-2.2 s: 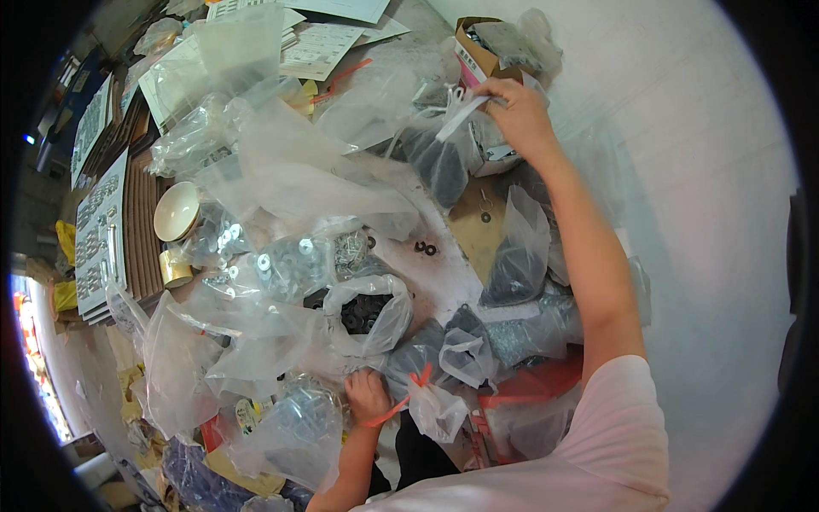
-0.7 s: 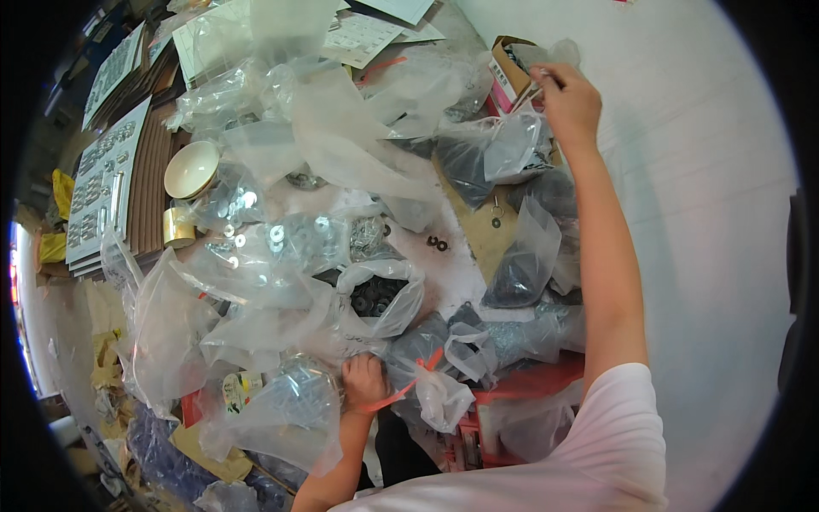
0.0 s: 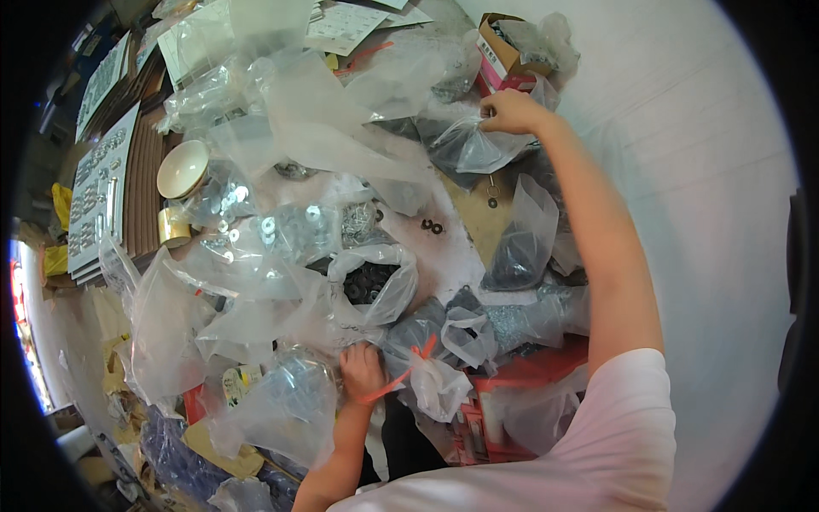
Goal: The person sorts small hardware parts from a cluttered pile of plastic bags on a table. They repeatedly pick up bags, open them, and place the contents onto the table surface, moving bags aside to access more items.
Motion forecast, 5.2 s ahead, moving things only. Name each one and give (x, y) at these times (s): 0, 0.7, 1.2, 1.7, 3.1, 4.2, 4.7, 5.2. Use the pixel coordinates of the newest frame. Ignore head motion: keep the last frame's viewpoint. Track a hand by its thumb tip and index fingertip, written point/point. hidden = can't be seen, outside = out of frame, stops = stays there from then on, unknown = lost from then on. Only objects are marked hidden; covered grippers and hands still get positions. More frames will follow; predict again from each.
thin white plastic strip: (471, 119) (581, 109) (380, 449) hidden hidden hidden hidden hidden
white-edged clear bag of black washers: (468, 146) (475, 134) (475, 134) (475, 134) (475, 134) (474, 144) (478, 234) (473, 249)
tapered clear bag of dark parts: (522, 241) (522, 241) (522, 241) (522, 241) (554, 277) (558, 265) stops
clear bag of black rings: (555, 169) (555, 169) (555, 169) (555, 169) (565, 178) (573, 187) stops
left hand: (380, 358)/(375, 350) (380, 354)/(374, 349) (364, 401)/(308, 370) outside (554, 208)/(553, 198) (402, 216)/(403, 211) (479, 228)/(448, 216) (432, 274)/(418, 247)
right hand: (486, 122)/(490, 116) (638, 77)/(620, 82) outside (534, 181)/(541, 171) (577, 276)/(566, 289) (502, 131)/(504, 130) (497, 248)/(499, 247) (510, 275)/(516, 269)

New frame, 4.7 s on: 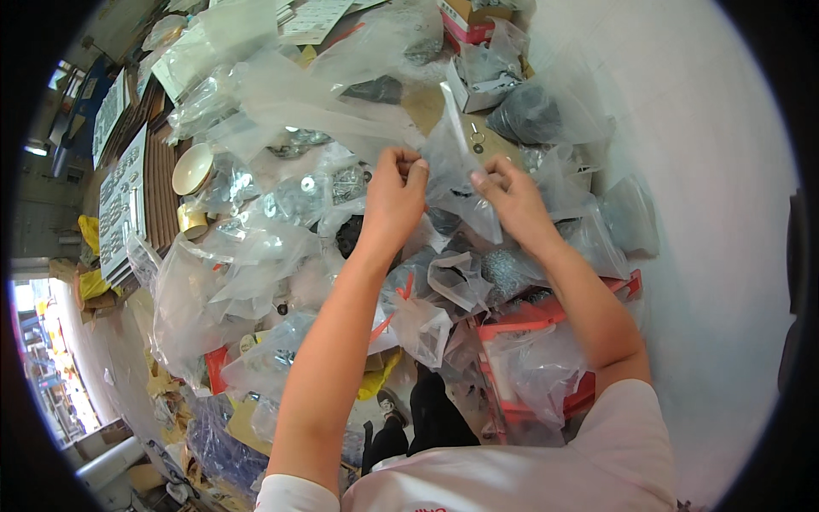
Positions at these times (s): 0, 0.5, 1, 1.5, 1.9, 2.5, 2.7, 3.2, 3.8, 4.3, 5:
white-edged clear bag of black washers: (450, 173) (444, 186) (449, 190) (454, 188) (453, 203) stops
wide-mouthed bag of black washers: (348, 237) (348, 237) (348, 237) (348, 237) (348, 237) (348, 237) (348, 237) (348, 237) (358, 233) (361, 233) (370, 234)
small black washer: hidden hidden hidden hidden (539, 103) (563, 86) (565, 89) (589, 108) (571, 69) hidden hidden
left hand: (442, 163)/(417, 160) (403, 214)/(387, 190) (426, 210)/(415, 192) (432, 206)/(421, 186) (425, 217)/(416, 195) (418, 217)/(409, 194) (419, 213)/(414, 192) (433, 344)/(434, 327) (382, 264)/(368, 243) (383, 268)/(375, 249) (368, 252)/(359, 228)
right hand: (468, 182)/(473, 183) (482, 205)/(490, 200) (419, 184)/(423, 180) (436, 195)/(435, 193) (541, 110)/(535, 106) (565, 85)/(561, 87) (573, 84)/(567, 80) (586, 93)/(592, 94) (569, 62)/(571, 63) (555, 71)/(555, 55) (546, 101)/(548, 90)

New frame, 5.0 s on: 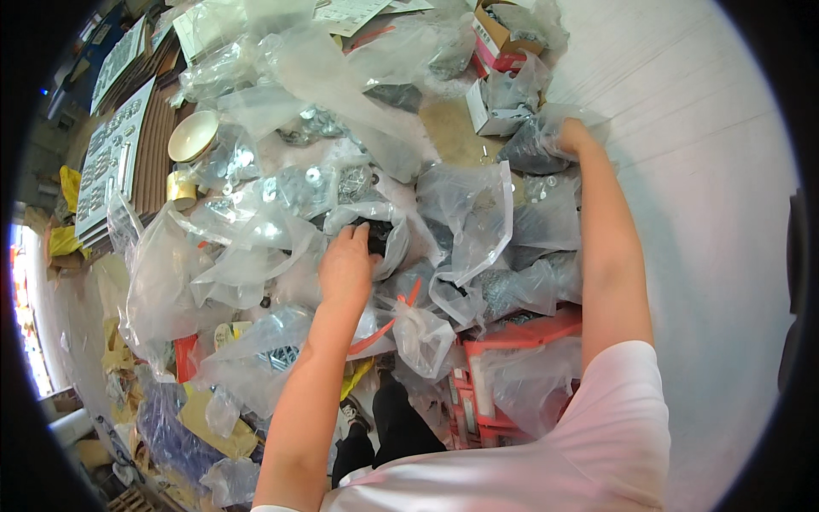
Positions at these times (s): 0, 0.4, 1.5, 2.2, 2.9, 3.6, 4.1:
wide-mouthed bag of black washers: (374, 237) (372, 238) (368, 238) (362, 243) (363, 243) (382, 228) (543, 119)
small black washer: hidden (580, 121) (598, 121) hidden hidden hidden hidden
left hand: (366, 255)/(361, 229) (366, 246)/(361, 234) (347, 233)/(348, 234) (343, 249)/(319, 236) (313, 220)/(309, 213) (337, 248)/(335, 233) (367, 258)/(362, 253)
right hand: (554, 138)/(557, 128) (571, 126)/(569, 118) (604, 115)/(597, 118) (395, 247)/(389, 214) (428, 203)/(426, 183) (384, 195)/(386, 195) (630, 56)/(606, 49)

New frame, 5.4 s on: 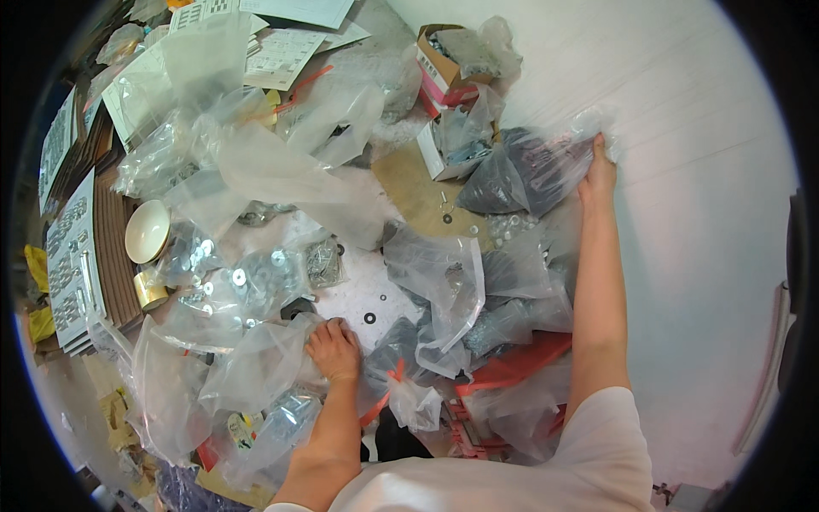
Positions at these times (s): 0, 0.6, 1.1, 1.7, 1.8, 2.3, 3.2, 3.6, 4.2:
white-edged clear bag of black washers: (438, 279) (438, 279) (438, 279) (438, 279) (438, 279) (430, 268) (406, 117) (419, 135) (419, 135)
wide-mouthed bag of black washers: (537, 169) (550, 154) stops
marked clear bag of dark hardware: (339, 125) (339, 125) (347, 149) (425, 130) (444, 153) (474, 190) stops
large frosted bag of silver washers: (301, 179) (292, 178) (285, 196) (285, 196) (285, 196) (285, 196) (285, 196) (285, 196) (394, 152)
right hand: (597, 134)/(589, 138) (330, 262)/(331, 217) (361, 185)/(358, 180) (503, 103)/(500, 107) (519, 130)/(518, 134) (447, 301)/(470, 267) (443, 111)/(444, 102) (370, 217)/(346, 174) (453, 134)/(457, 145)

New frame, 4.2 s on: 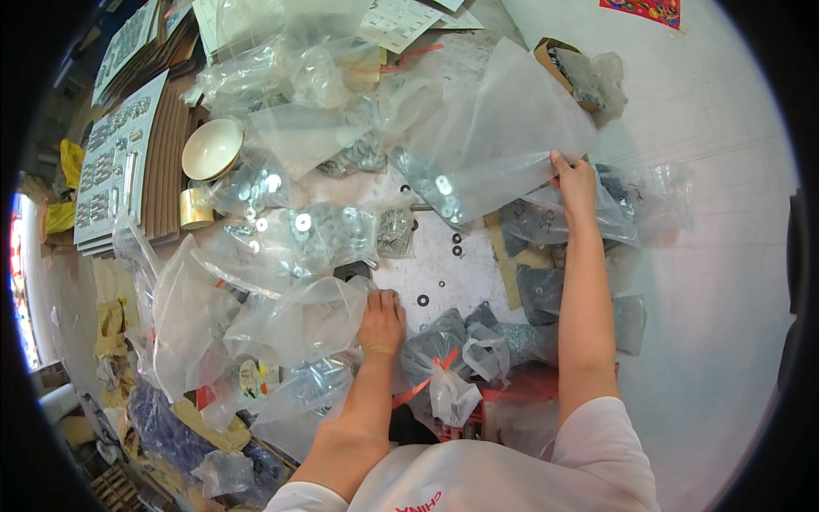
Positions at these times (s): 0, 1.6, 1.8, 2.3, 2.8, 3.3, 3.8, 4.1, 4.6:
large frosted bag of silver washers: (493, 147) (495, 101) stops
small labeled bag of metal parts: (395, 232) (395, 232) (394, 233) (415, 227) (586, 328) outside (530, 493) outside hidden
labeled zip bag of white washers: hidden hidden hidden hidden hidden hidden (373, 342) (373, 342) (368, 326)
left hand: (395, 304)/(393, 296) (397, 305)/(393, 296) (398, 305)/(394, 296) (396, 304)/(392, 296) (387, 293)/(382, 287) (377, 250)/(371, 237) (397, 403)/(402, 393) (366, 436)/(369, 427) (312, 434)/(313, 429)
right hand: (553, 149)/(551, 160) (477, 178)/(486, 163) (392, 200)/(389, 186) (423, 202)/(429, 205) (632, 294)/(608, 291) outside outside/(558, 510) (568, 501)/(574, 492) (381, 356)/(385, 346)

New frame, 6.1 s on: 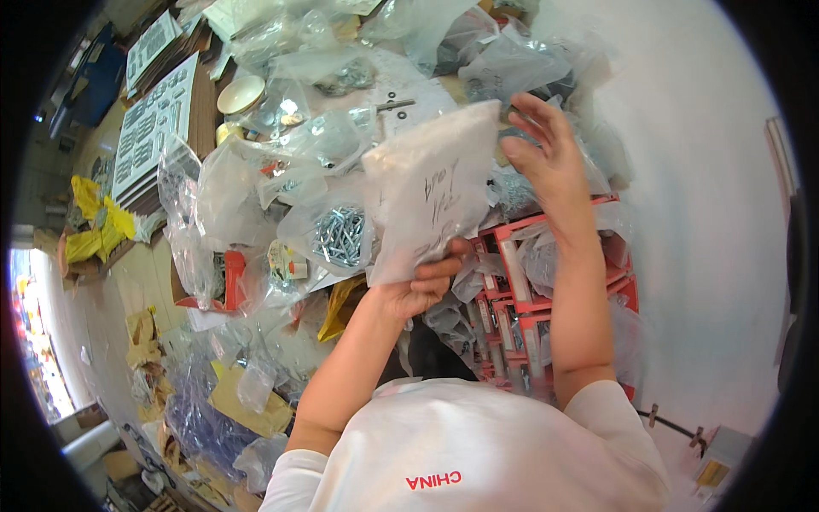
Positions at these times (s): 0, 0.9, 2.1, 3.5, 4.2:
labeled zip bag of white washers: (429, 189) (492, 242) (283, 318) (327, 224) (347, 206)
clear bag of silver bolts: (333, 233) (333, 233) (339, 223) (407, 135) (501, 123)
left hand: (427, 218)/(459, 226) (456, 319)/(474, 305) (279, 332)/(289, 305) (348, 250)/(328, 242) (356, 244)/(342, 228)
right hand: (520, 129)/(513, 114) (576, 232)/(564, 217) (353, 233)/(361, 227) (429, 101)/(442, 109) (536, 93)/(546, 96)

